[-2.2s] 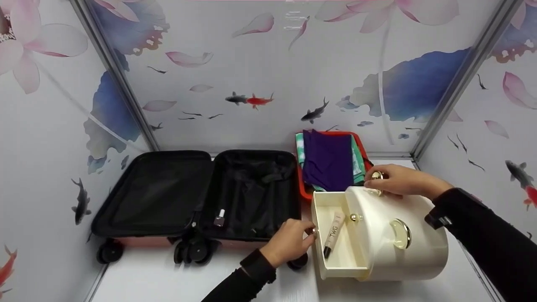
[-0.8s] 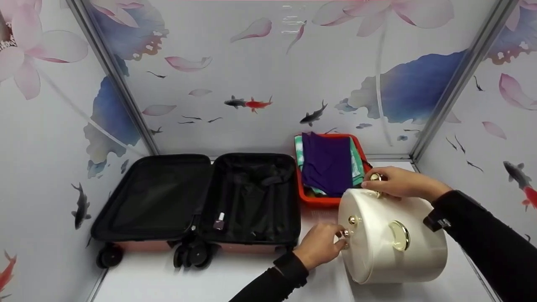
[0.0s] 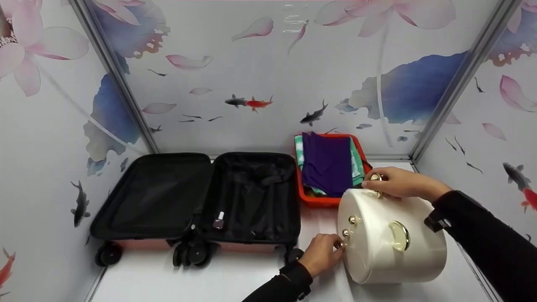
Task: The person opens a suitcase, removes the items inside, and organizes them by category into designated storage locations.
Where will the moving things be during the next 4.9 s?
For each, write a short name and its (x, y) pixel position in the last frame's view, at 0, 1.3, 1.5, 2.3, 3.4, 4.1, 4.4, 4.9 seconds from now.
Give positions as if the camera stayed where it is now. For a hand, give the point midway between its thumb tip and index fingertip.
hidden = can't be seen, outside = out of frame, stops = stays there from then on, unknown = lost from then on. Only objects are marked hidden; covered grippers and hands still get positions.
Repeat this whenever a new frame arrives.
small nail polish bottle: (219, 221) (219, 221) (219, 221) hidden (310, 203) hidden hidden hidden
cream bottom drawer with gold knob: (345, 246) (331, 244) stops
left hand: (345, 247) (312, 248) (310, 238) (233, 213) (315, 205) (337, 245) (335, 249) (331, 237)

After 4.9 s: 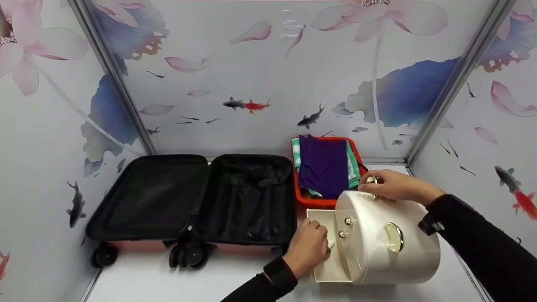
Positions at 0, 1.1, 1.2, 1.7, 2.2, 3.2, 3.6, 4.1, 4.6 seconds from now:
cream cosmetic case with gold handles: (388, 238) (387, 239) (387, 238) (387, 238) (387, 238) (388, 238) (389, 237) (405, 237) (416, 234)
cream bottom drawer with gold knob: (328, 246) (332, 246) (336, 245) (340, 246) stops
left hand: (327, 238) (321, 249) (324, 249) (334, 248) (343, 247) (267, 240) (267, 249) stops
right hand: (363, 190) (362, 190) (362, 190) (362, 189) (362, 188) (373, 189) (375, 191) (393, 186) (404, 184)

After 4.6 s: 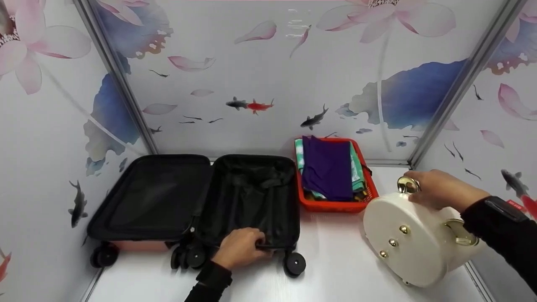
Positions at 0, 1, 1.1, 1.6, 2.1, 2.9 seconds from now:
cream cosmetic case with gold handles: (421, 238) (420, 193) (418, 189) (413, 176) (408, 169) (404, 162)
right hand: (410, 187) (421, 169) (419, 167) (415, 155) (410, 148) (402, 141)

